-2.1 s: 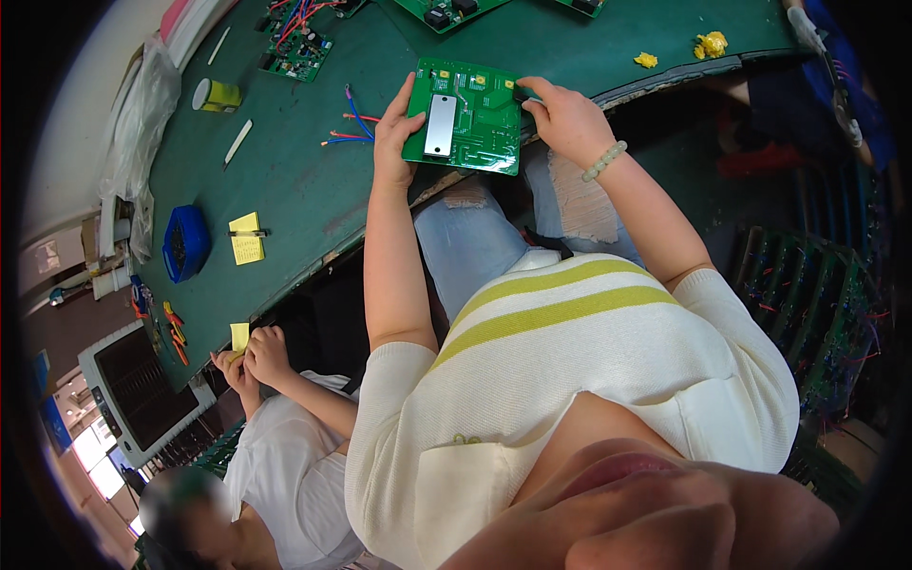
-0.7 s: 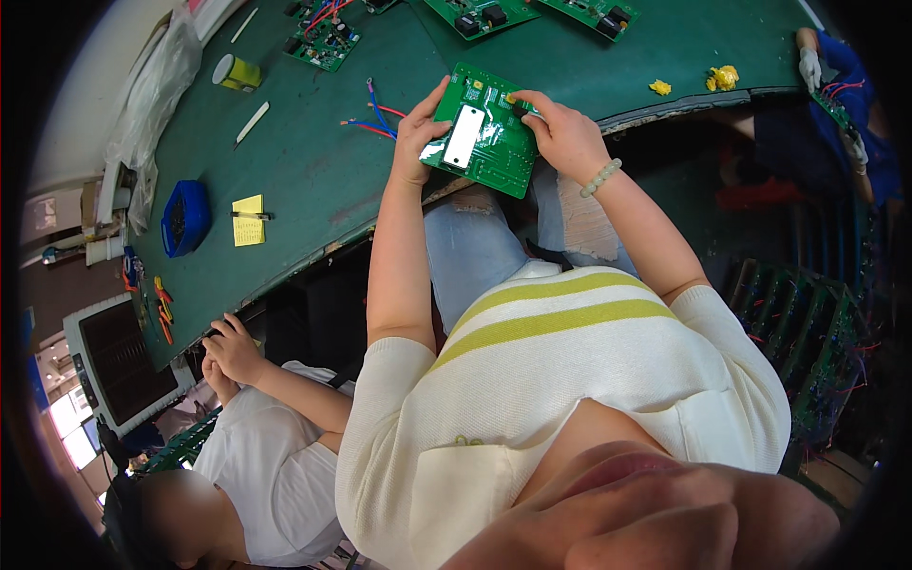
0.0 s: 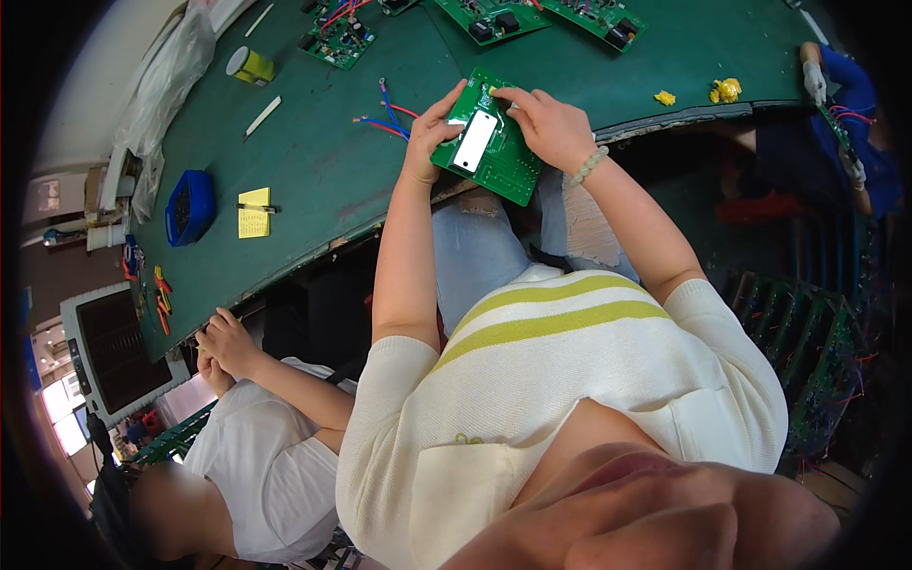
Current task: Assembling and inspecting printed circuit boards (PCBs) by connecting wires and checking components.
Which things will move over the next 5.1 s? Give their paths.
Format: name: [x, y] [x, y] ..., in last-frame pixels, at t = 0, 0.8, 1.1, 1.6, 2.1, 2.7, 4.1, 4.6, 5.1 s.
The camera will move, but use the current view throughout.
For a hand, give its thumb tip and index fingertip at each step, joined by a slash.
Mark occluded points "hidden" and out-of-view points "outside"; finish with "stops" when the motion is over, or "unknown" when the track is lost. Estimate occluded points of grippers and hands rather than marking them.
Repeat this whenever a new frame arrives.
green circuit board with red and blue wires: [492, 138] [492, 137] [492, 137] [490, 137] [493, 136] [492, 135] [487, 59] [735, 75] outside
small flat blade with white handle: hidden hidden hidden hidden hidden hidden [620, 171] [760, 148] [746, 65]
left hand: [460, 131]/[466, 86] [460, 130]/[466, 85] [459, 129]/[465, 84] [460, 129]/[465, 84] [453, 134]/[460, 86] [453, 133]/[459, 86] [460, 95]/[520, 84] [523, 137]/[507, 107] [522, 142]/[510, 109]
right hand: [519, 113]/[506, 94] [515, 101]/[503, 90] [517, 108]/[502, 92] [514, 102]/[499, 89] [658, 95]/[657, 79] [671, 119]/[673, 99] [611, 165]/[604, 147] [783, 97]/[770, 86] outside

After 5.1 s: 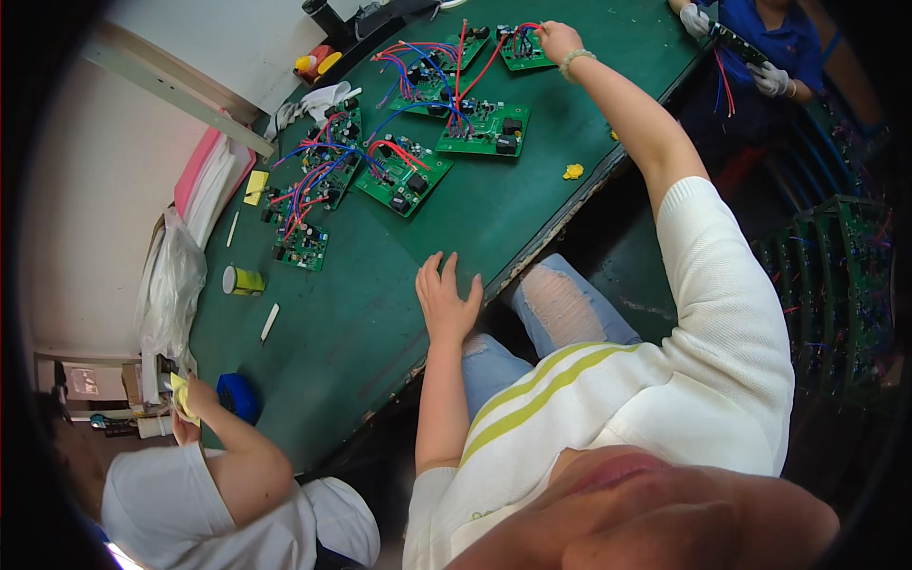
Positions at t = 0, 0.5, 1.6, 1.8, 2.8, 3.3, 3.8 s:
small flat blade with white handle: [623, 80] [580, 31] [497, 176] [500, 177] [475, 190] [451, 219] [464, 228]
left hand: [477, 281]/[455, 258] [478, 278]/[455, 256] [486, 277]/[458, 255] [489, 277]/[461, 253] [487, 276]/[419, 261] [495, 288]/[451, 244] [487, 272]/[444, 230]
right hand: [534, 29]/[540, 34] [573, 39]/[574, 31] [474, 181]/[498, 202] [475, 183]/[497, 204] [456, 221]/[471, 192] [451, 241]/[450, 211] [716, 331]/[737, 316]

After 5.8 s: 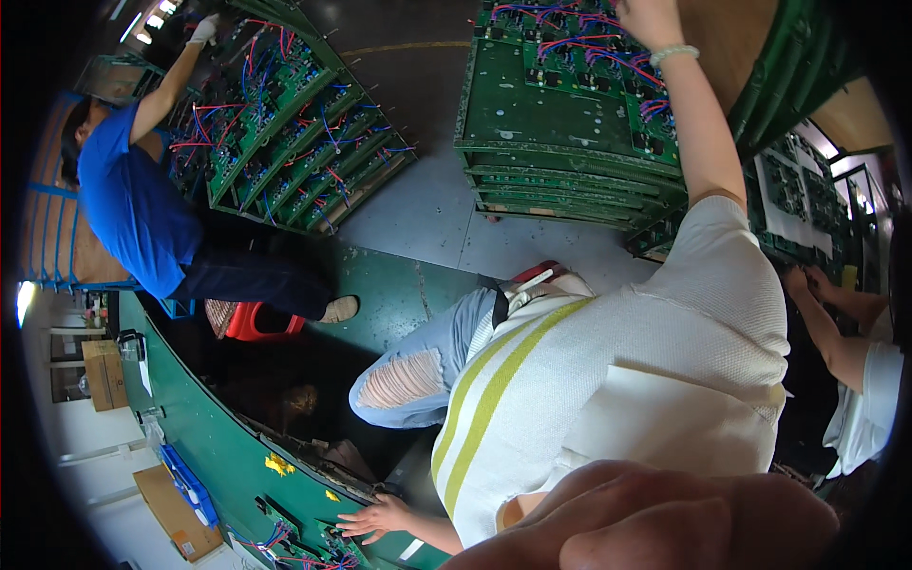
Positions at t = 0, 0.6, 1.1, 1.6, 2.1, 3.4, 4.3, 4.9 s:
green circuit board with red and blue wires: hidden hidden hidden [519, 90] [367, 290] outside outside outside
green circuit board with red and blue wires: hidden hidden hidden [519, 44] [284, 218] outside stops
left hand: [373, 498]/[338, 517] [372, 506]/[342, 522] [372, 499]/[341, 517] [380, 499]/[342, 513] [382, 478]/[357, 524] [524, 553]/outside [545, 555]/outside [495, 549]/outside
right hand: [633, 7]/outside [578, 54]/[567, 43] [596, 64]/[598, 63] [535, 43]/[530, 37] [320, 191]/[293, 202] outside outside [411, 536]/[396, 545]

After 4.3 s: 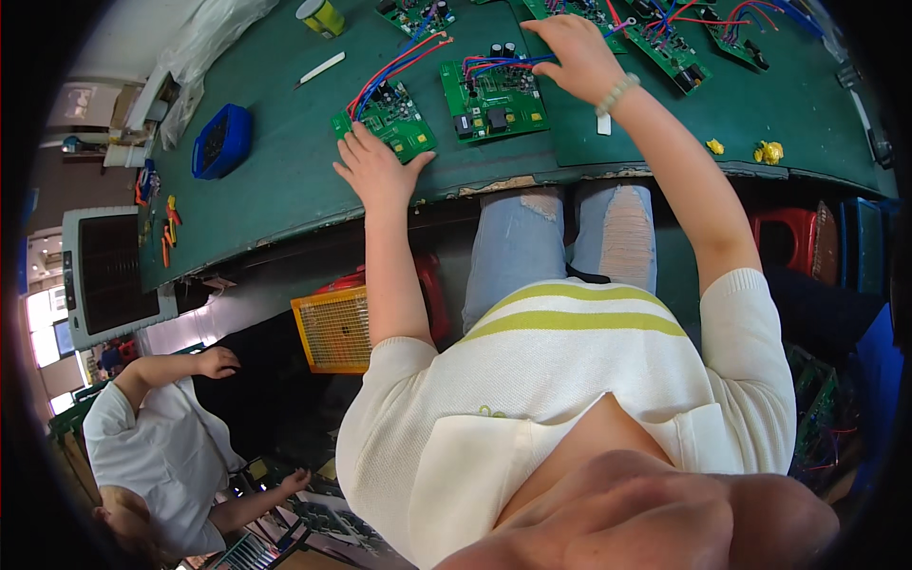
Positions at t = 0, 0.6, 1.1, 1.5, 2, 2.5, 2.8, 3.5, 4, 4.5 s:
green circuit board with red and blue wires: [493, 97] [502, 104] [486, 147] [549, 140] [573, 150] [569, 150] [564, 151] stops
small flat blade with white handle: [604, 121] [595, 81] [624, 125] [641, 136] [611, 152] [615, 157] [612, 156] hidden hidden hidden
left hand: [429, 157]/[358, 126] [501, 147]/[466, 74] [472, 103]/[465, 92] [511, 79]/[508, 80] [570, 131]/[546, 94] [534, 123]/[540, 108] stops
right hand: [552, 53]/[536, 27] [601, 102]/[611, 78] [626, 144]/[620, 129] [642, 151]/[631, 146] [620, 164]/[625, 147] [615, 162]/[619, 137] [612, 161]/[612, 138] [615, 163]/[604, 145] [602, 186]/[587, 168] [594, 184]/[584, 166]

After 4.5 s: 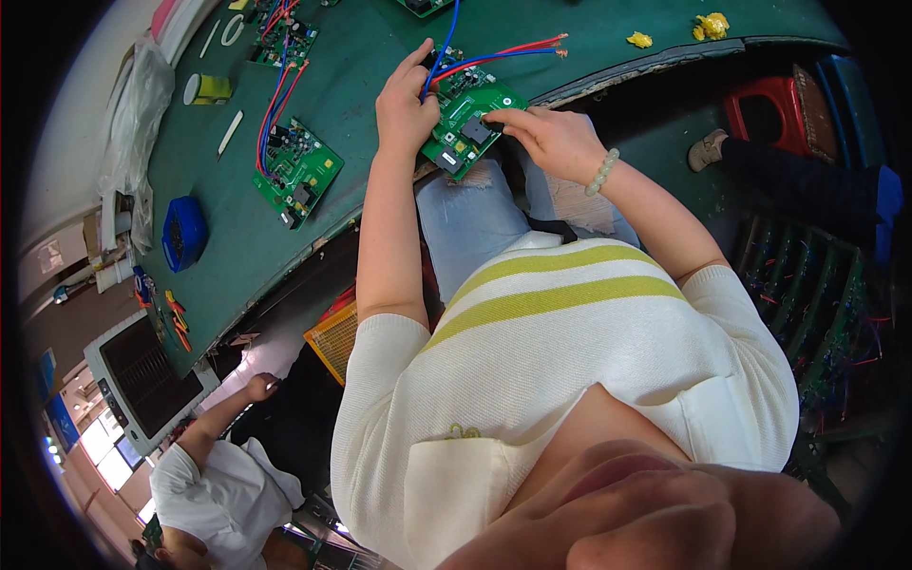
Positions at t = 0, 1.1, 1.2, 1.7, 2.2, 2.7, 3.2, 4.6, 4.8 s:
green circuit board with red and blue wires: [470, 121] [465, 102] [466, 103] [473, 102] [476, 104] [470, 101] [469, 101] [460, 108] [456, 111]
small flat blade with white handle: hidden [511, 118] [508, 117] hidden hidden hidden hidden [631, 68] [647, 82]
left hand: [429, 91]/[428, 88] [425, 93]/[419, 90] [427, 91]/[420, 86] [432, 88]/[425, 80] [435, 88]/[431, 79] [431, 90]/[424, 81] [432, 88]/[425, 83] [424, 101]/[401, 89] [444, 109]/[390, 67]
right hand: [514, 136]/[497, 121] [515, 135]/[516, 108] [510, 127]/[513, 106] [503, 121]/[523, 123] [513, 118]/[528, 122] [513, 122]/[524, 126] [495, 125]/[523, 123] [613, 70]/[638, 81] [625, 81]/[649, 96]

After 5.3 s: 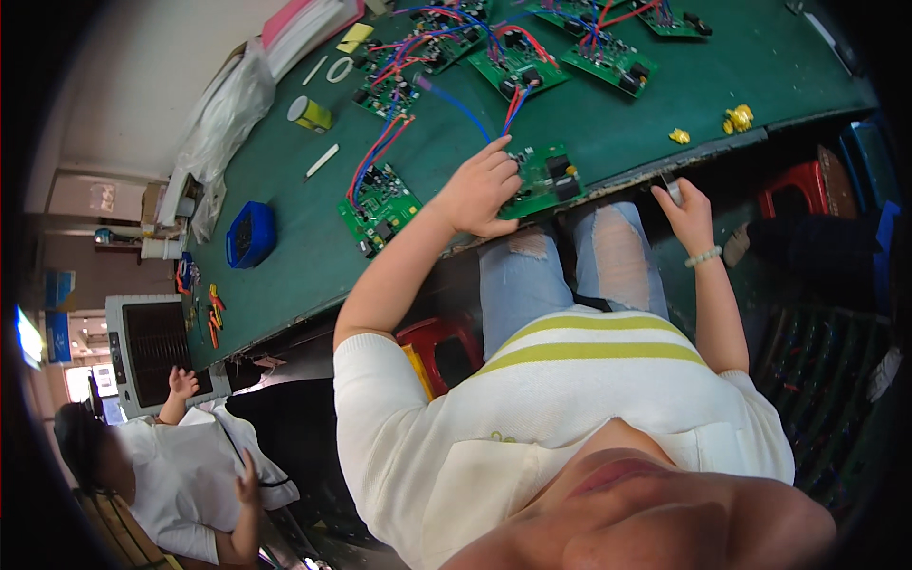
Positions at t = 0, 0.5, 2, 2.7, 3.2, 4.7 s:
green circuit board with red and blue wires: [536, 180] [479, 173] [507, 195] stops
small flat blade with white handle: [673, 188] [660, 194] [570, 192] hidden hidden hidden
left hand: [517, 221]/[514, 188] [445, 153]/[468, 142] [456, 183]/[472, 181] [458, 177]/[473, 176] [460, 179]/[478, 177] [465, 179]/[489, 176]
right hand: [658, 189]/[677, 201] [647, 196]/[665, 208] [571, 198]/[570, 186] [570, 193]/[561, 174] [557, 184]/[547, 167] [530, 171]/[516, 150]

